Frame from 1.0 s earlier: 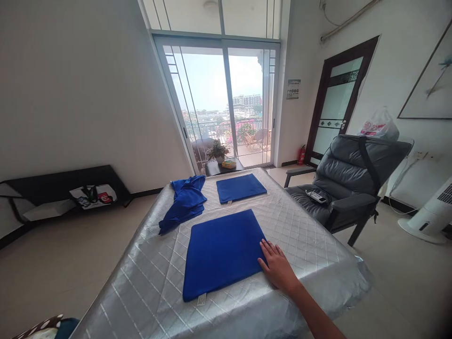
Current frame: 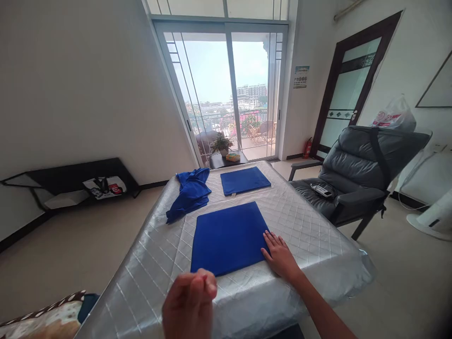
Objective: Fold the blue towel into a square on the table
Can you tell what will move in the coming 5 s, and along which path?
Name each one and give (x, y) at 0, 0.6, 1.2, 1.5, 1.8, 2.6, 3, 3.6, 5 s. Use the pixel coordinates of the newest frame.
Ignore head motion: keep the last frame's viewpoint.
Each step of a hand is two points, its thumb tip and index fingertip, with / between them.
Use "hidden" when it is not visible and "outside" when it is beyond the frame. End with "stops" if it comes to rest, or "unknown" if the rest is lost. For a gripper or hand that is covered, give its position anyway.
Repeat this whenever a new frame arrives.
left hand: (212, 262)/(213, 261) (232, 246)/(252, 239) (268, 268)/(277, 254) (267, 247)/(269, 236) (266, 248)/(261, 234) (221, 267)/(214, 250) (215, 269)/(210, 252) (215, 266)/(201, 252) (258, 238)/(253, 225)
right hand: (261, 248)/(263, 234) (262, 248)/(263, 234) (263, 249)/(263, 234) (265, 248)/(263, 234) (264, 249)/(263, 234) (262, 248)/(263, 234) (262, 249)/(262, 234) (262, 249)/(263, 234) (258, 237)/(258, 225)

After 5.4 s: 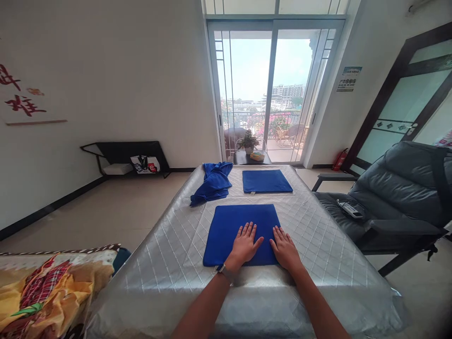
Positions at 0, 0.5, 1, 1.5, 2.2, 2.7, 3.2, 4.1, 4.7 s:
left hand: (261, 238)/(256, 225) (231, 237)/(223, 225) (231, 237)/(223, 225) (225, 234)/(215, 225) (276, 227)/(272, 217) (235, 221)/(226, 213) (226, 220)/(217, 214) (244, 223)/(240, 214) (279, 216)/(273, 206)
right hand: (271, 240)/(273, 228) (271, 239)/(273, 228) (269, 234)/(271, 223) (268, 225)/(271, 216) (271, 227)/(271, 217) (269, 225)/(272, 216) (268, 222)/(272, 214) (266, 213)/(269, 205) (269, 217)/(268, 207)

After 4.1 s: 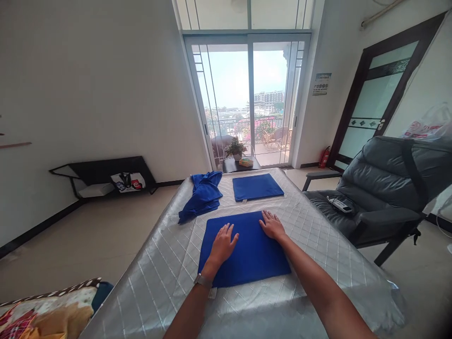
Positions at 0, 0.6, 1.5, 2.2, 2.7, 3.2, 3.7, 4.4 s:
left hand: (238, 235)/(233, 225) (273, 222)/(266, 212) (235, 224)/(228, 216) (224, 226)/(216, 218) (241, 221)/(232, 215) (270, 219)/(264, 212) (251, 220)/(242, 214) (225, 223)/(216, 218)

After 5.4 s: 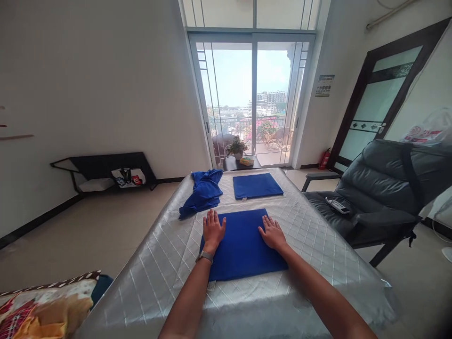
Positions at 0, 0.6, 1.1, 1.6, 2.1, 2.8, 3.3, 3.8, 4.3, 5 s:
left hand: (227, 218)/(218, 210) (261, 229)/(256, 219) (226, 235)/(216, 226) (225, 236)/(215, 227) (264, 240)/(258, 227) (232, 249)/(224, 236) (224, 254)/(216, 239) (267, 256)/(263, 238) (248, 266)/(247, 248) (226, 272)/(215, 253)

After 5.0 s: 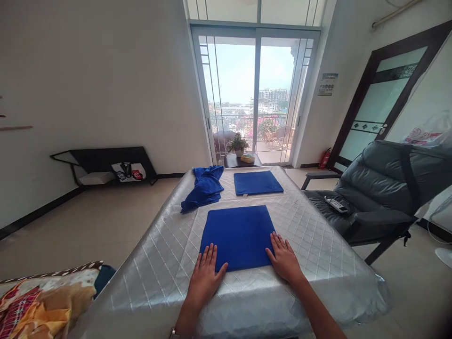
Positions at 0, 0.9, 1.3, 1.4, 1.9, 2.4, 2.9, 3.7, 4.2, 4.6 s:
left hand: (226, 264)/(215, 246) (227, 264)/(215, 246) (226, 249)/(212, 238) (237, 243)/(227, 232) (254, 233)/(247, 223) (221, 237)/(212, 226) (222, 237)/(211, 227) (270, 227)/(265, 217) (246, 226)/(238, 218) (224, 226)/(215, 218)
right hand: (266, 249)/(271, 234) (264, 237)/(267, 225) (265, 237)/(267, 225) (265, 237)/(267, 225) (265, 237)/(267, 225) (264, 236)/(267, 225) (261, 225)/(264, 216) (264, 227)/(263, 217) (261, 224)/(264, 215) (261, 224)/(265, 215)

